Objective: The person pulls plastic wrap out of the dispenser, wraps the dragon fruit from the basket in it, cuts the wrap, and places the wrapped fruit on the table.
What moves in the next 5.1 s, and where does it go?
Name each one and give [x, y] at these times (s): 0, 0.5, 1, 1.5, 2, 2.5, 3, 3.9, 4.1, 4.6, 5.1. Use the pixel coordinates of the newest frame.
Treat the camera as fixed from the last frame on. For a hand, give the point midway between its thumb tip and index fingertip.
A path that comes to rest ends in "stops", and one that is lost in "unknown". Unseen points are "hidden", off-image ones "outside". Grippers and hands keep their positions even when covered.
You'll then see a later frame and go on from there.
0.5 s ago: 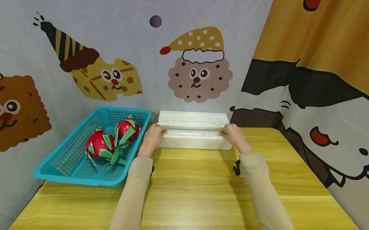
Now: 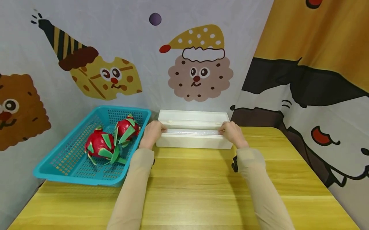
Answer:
clear plastic wrap sheet: [193, 133] [194, 132] [193, 131] [193, 132] [193, 131] [193, 131] [194, 130] [194, 128] [195, 127] [195, 125] [195, 123]
left hand: [167, 129] [167, 129] [169, 130] [168, 131] [167, 127] [171, 129] [170, 127] [169, 123] [169, 122] [168, 118] [168, 114]
right hand: [220, 131] [220, 130] [220, 128] [220, 128] [221, 127] [220, 130] [221, 128] [223, 124] [224, 123] [225, 119] [226, 116]

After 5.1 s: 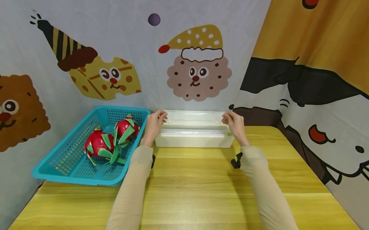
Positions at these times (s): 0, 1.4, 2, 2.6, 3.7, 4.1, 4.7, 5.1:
clear plastic wrap sheet: [194, 123] [195, 117] [196, 116] [195, 114] [197, 112] [197, 110] [197, 108] [197, 107]
left hand: [167, 114] [166, 104] [165, 102] [165, 98] [164, 92] [163, 90] [162, 86] [162, 83]
right hand: [225, 115] [229, 106] [231, 103] [233, 101] [237, 95] [239, 93] [241, 89] [244, 86]

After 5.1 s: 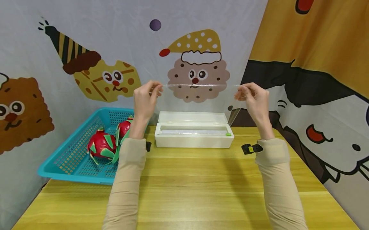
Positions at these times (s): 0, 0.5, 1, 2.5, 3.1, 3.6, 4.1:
clear plastic wrap sheet: [197, 107] [197, 105] [198, 104] [198, 98] [201, 103] [198, 140] [199, 175]
left hand: [162, 85] [162, 81] [161, 77] [157, 68] [154, 81] [153, 148] [154, 211]
right hand: [241, 87] [243, 84] [246, 80] [255, 70] [262, 83] [271, 142] [258, 202]

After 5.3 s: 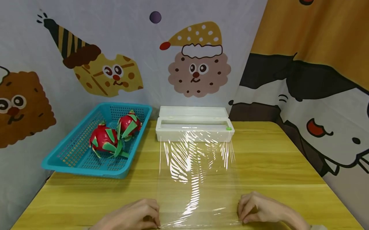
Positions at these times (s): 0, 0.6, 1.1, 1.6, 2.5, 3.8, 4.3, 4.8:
red dragon fruit with green leaves: [104, 139] [104, 139] [104, 139] [104, 139] [104, 139] [105, 140] [105, 140] [99, 127]
left hand: [160, 229] [165, 225] [167, 214] [165, 212] [156, 209] [107, 140] [108, 140] [101, 128]
right hand: [243, 225] [239, 222] [235, 210] stops

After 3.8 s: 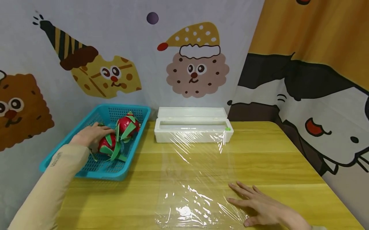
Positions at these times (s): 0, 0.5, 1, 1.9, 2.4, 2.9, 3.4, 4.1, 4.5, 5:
red dragon fruit with green leaves: [104, 141] [104, 141] [97, 128] [159, 137] [187, 159] [202, 174] [203, 179] [199, 176] stops
left hand: [105, 141] [106, 141] [99, 130] [160, 141] [188, 162] [205, 178] [213, 184] [194, 196] [175, 220] [168, 225]

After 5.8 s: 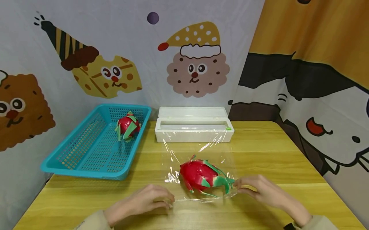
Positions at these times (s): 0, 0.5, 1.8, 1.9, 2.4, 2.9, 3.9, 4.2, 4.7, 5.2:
clear plastic wrap sheet: [198, 168] [198, 165] [198, 163] [198, 163] [197, 158] [197, 151] [197, 149] [197, 148] stops
red dragon fruit with green leaves: [199, 175] [199, 175] [201, 174] [201, 173] [202, 169] [201, 158] [200, 156] [200, 153] [200, 150] [199, 150]
left hand: [173, 206] [180, 185] [193, 176] [193, 177] [195, 175] [196, 158] [196, 155] [196, 154] [195, 150] [194, 148]
right hand: [239, 193] [229, 180] [223, 181] [223, 182] [223, 180] [221, 161] [215, 157] [214, 152] [213, 148] [216, 145]

